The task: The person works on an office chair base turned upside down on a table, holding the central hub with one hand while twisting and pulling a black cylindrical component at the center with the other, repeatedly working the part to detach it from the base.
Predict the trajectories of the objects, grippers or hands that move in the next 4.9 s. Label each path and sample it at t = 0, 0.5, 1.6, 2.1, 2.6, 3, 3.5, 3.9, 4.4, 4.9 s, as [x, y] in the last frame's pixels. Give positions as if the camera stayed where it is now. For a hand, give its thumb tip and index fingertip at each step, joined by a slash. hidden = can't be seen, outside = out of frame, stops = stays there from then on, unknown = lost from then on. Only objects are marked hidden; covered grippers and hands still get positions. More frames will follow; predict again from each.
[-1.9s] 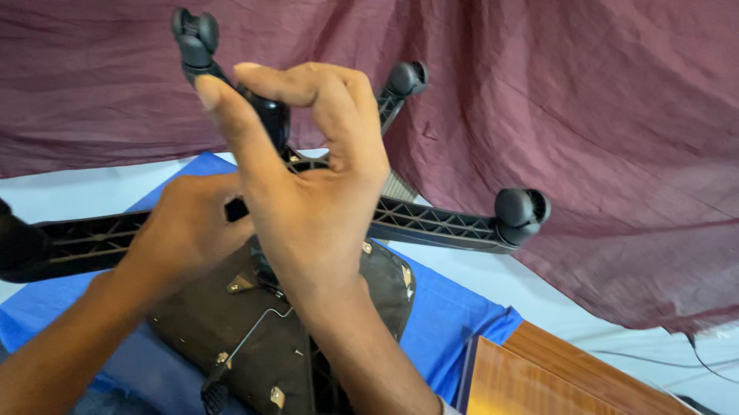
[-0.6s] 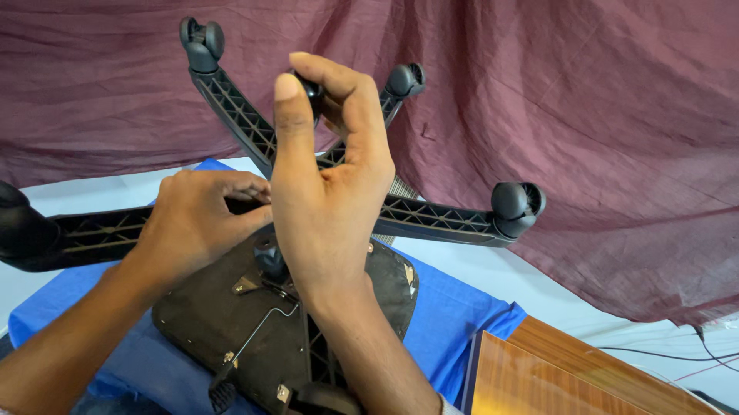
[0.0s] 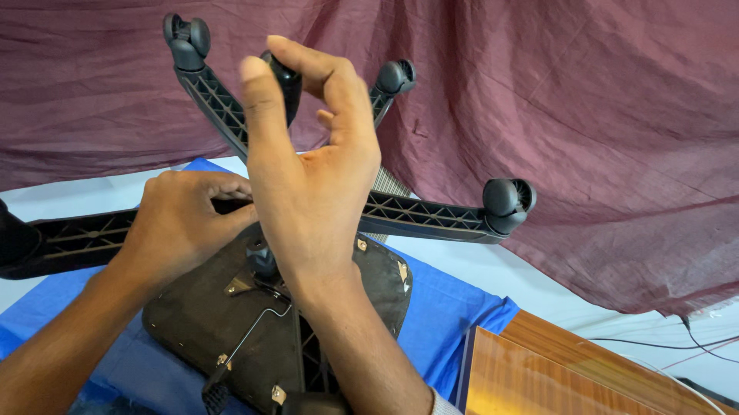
black-handled screwdriver: [288, 97] [288, 90] [275, 98] [269, 103] [272, 111] [282, 100] [286, 105] [271, 111] [266, 107] [258, 110]
right hand: [254, 81]/[274, 65] [261, 75]/[268, 55] [234, 88]/[266, 66] [224, 91]/[254, 76] [229, 88]/[254, 79] [250, 74]/[266, 61] [253, 80]/[260, 64] [223, 82]/[251, 74] [232, 85]/[248, 67] [209, 83]/[233, 75]

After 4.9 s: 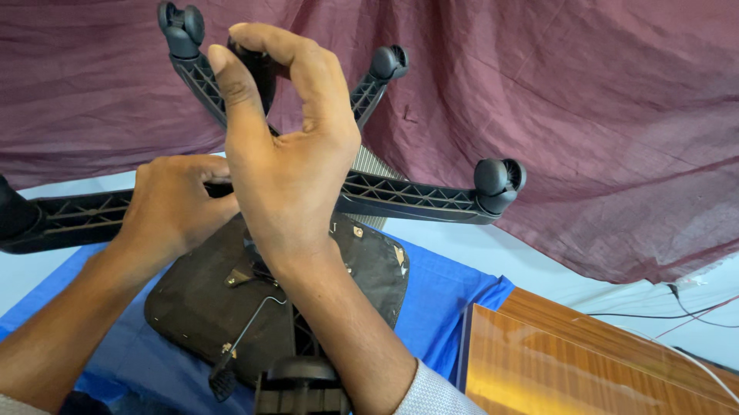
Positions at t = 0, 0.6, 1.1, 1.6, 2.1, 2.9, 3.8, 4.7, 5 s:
black-handled screwdriver: [262, 83] [271, 68] [260, 79] [280, 64] [277, 76] [270, 79] [280, 80] stops
left hand: [255, 194]/[250, 174] [255, 186]/[246, 164] [256, 187]/[243, 168] [254, 183]/[245, 167] [261, 185]/[250, 166] [255, 191]/[227, 189] [250, 194]/[236, 184] stops
right hand: [216, 56]/[238, 49] [233, 52]/[255, 53] [209, 57]/[238, 47] [247, 50]/[265, 46] [237, 52]/[257, 45] [231, 53]/[245, 36] [240, 50]/[263, 37] [238, 43]/[257, 27] [252, 49]/[260, 32]

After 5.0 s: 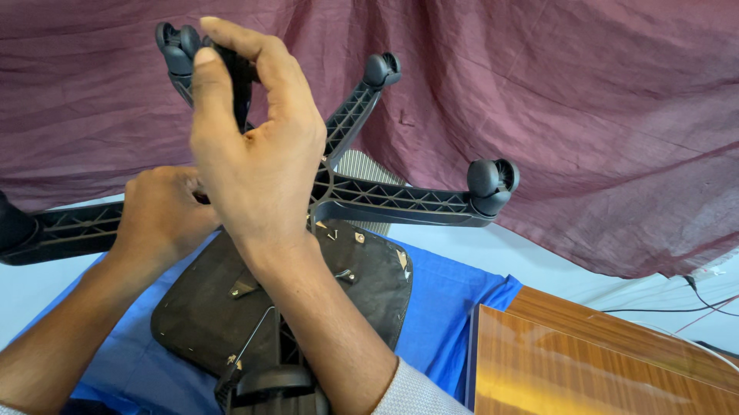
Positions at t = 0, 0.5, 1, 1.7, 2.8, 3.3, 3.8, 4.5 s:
black-handled screwdriver: [240, 90] [251, 88] [236, 94] [236, 81] [228, 88] [221, 89] [227, 86] [251, 85]
right hand: [203, 64]/[212, 47] [215, 60]/[219, 42] [196, 55]/[205, 46] [196, 56]/[200, 30] [187, 63]/[203, 49] [167, 63]/[199, 57] [173, 48]/[202, 61] [208, 62]/[214, 57]

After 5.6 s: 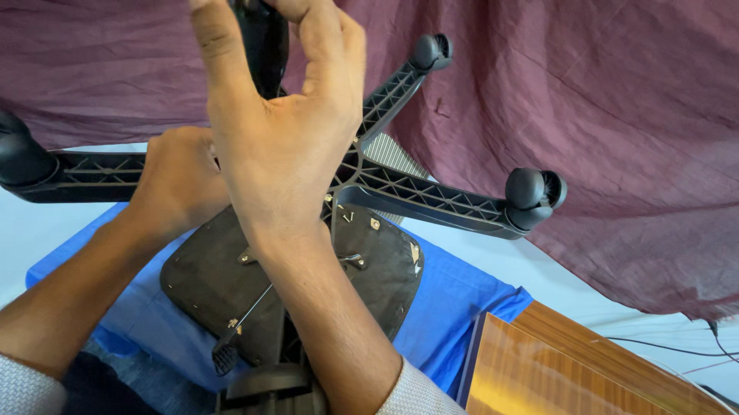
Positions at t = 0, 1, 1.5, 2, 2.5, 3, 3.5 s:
black-handled screwdriver: [266, 55] [269, 52] [261, 53] [274, 51] [279, 45] [273, 42] [265, 48]
left hand: [261, 172]/[239, 166] [259, 176]/[258, 150] [262, 177]/[250, 155] [256, 179]/[258, 156] [263, 179]/[261, 143] [265, 180]/[253, 156] [263, 178]/[250, 147]
right hand: [211, 4]/[248, 28] [226, 10]/[252, 23] [215, 7]/[240, 22] [233, 9]/[243, 24] outside/[256, 10] [237, 11]/[253, 7] [221, 9]/[236, 17]

